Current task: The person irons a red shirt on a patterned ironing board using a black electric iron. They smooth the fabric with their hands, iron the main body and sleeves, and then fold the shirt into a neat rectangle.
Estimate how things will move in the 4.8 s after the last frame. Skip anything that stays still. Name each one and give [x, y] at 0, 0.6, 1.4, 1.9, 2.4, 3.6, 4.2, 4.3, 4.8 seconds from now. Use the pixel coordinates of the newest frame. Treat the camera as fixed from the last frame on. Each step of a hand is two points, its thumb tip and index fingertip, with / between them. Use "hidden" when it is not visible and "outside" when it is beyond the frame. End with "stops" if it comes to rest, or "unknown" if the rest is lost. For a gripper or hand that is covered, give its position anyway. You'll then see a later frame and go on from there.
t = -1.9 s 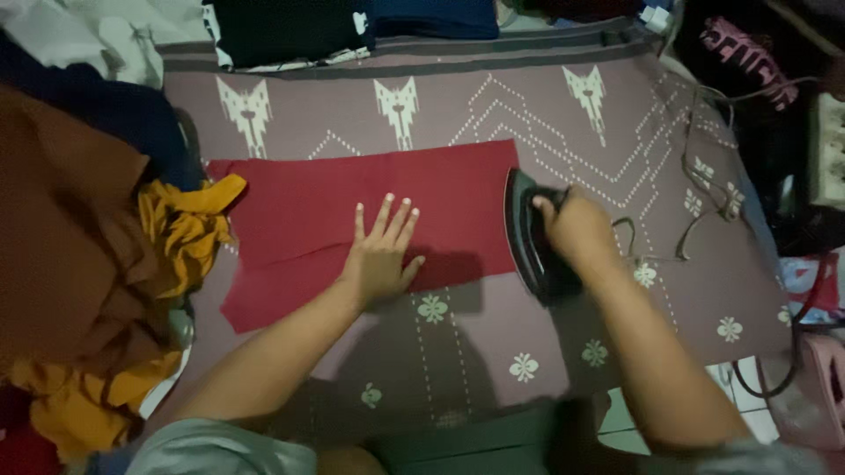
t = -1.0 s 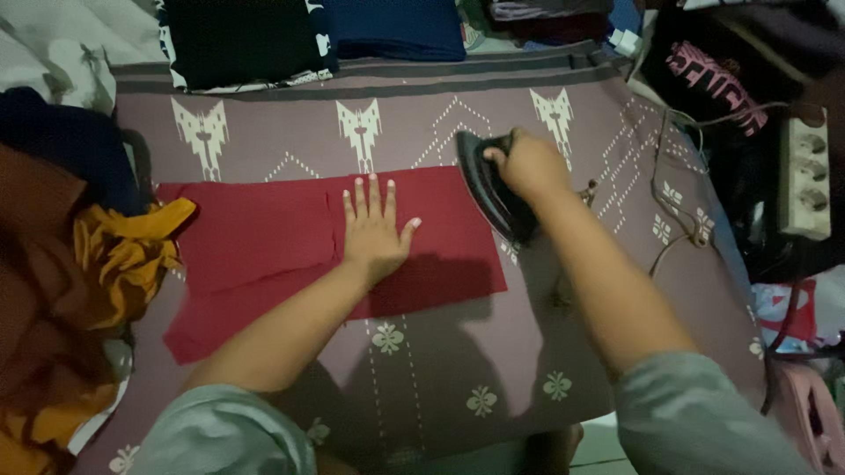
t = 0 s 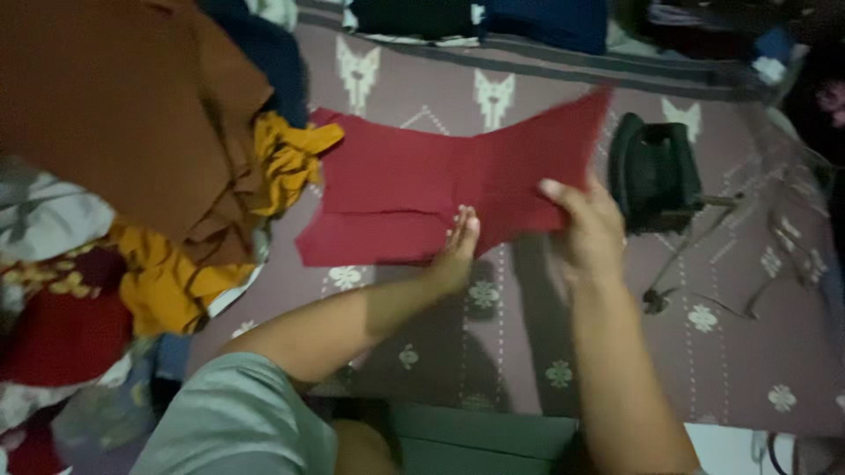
red shirt: [456, 187] [355, 197] [476, 223] [463, 222] stops
black electric iron: [652, 174] [652, 174] [631, 179] [570, 226] [532, 211] [510, 169] [446, 253] [452, 256] [524, 248]
left hand: [471, 223]/[467, 209] [399, 262]/[438, 267] [467, 244]/[464, 200] [438, 226]/[429, 186] [431, 222]/[418, 184] [434, 252]/[417, 172] [407, 181]/[408, 158] [407, 184]/[407, 156] [451, 260]/[431, 209]
right hand: [551, 193]/[560, 157] [407, 201]/[424, 167] [640, 162]/[686, 134] [577, 186]/[610, 183] [537, 166]/[559, 168] [481, 158]/[500, 129] [442, 264]/[446, 233] [447, 282]/[452, 252] [510, 237]/[544, 224]

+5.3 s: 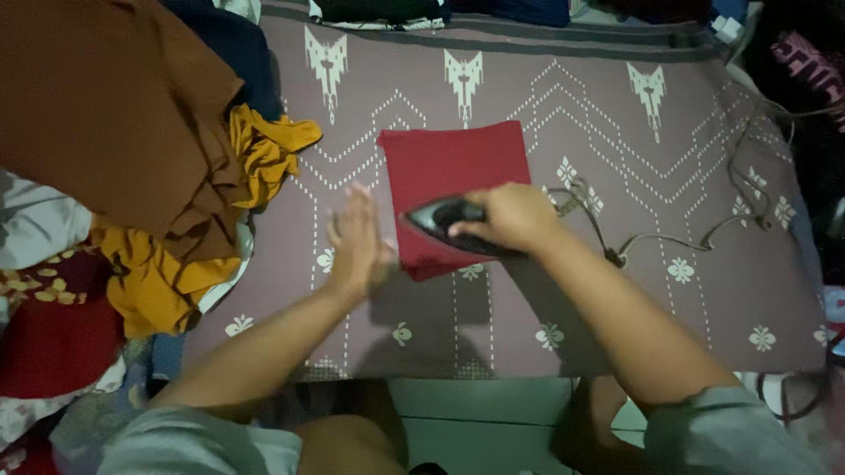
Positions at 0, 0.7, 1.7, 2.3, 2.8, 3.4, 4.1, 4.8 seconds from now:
red shirt: [457, 194] [457, 194] [460, 123] [471, 204] stops
black electric iron: [465, 224] [577, 193] [615, 170] [599, 178] [525, 209] [451, 208] [613, 234] [725, 166]
left hand: [396, 241]/[362, 188] [445, 245]/[428, 193] [406, 100]/[462, 109] [420, 183]/[380, 145] [464, 241]/[442, 193] [341, 173]/[331, 157] [498, 271]/[502, 211] [516, 279]/[532, 236]
right hand: [451, 236]/[468, 206] [571, 158]/[606, 160] [492, 211]/[464, 168] [606, 151]/[635, 133] [555, 190]/[563, 172] [468, 187]/[462, 167] [641, 231]/[645, 198] [718, 190]/[735, 193]

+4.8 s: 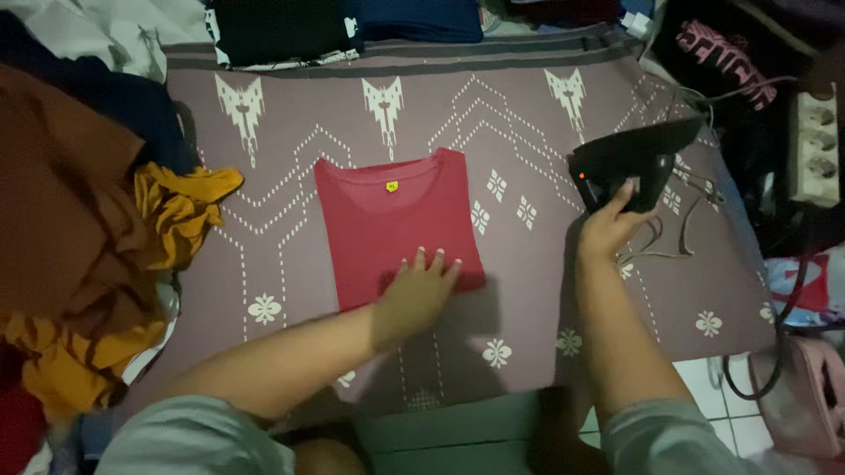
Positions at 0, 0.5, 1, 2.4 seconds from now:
red shirt: [399, 227] [404, 229] [398, 219] outside
left hand: [448, 297]/[459, 252] [351, 251]/[327, 245] [368, 246]/[371, 241] [253, 203]/[241, 200]
right hand: [627, 186]/[646, 186] [594, 219]/[628, 216] [465, 253]/[471, 255] outside

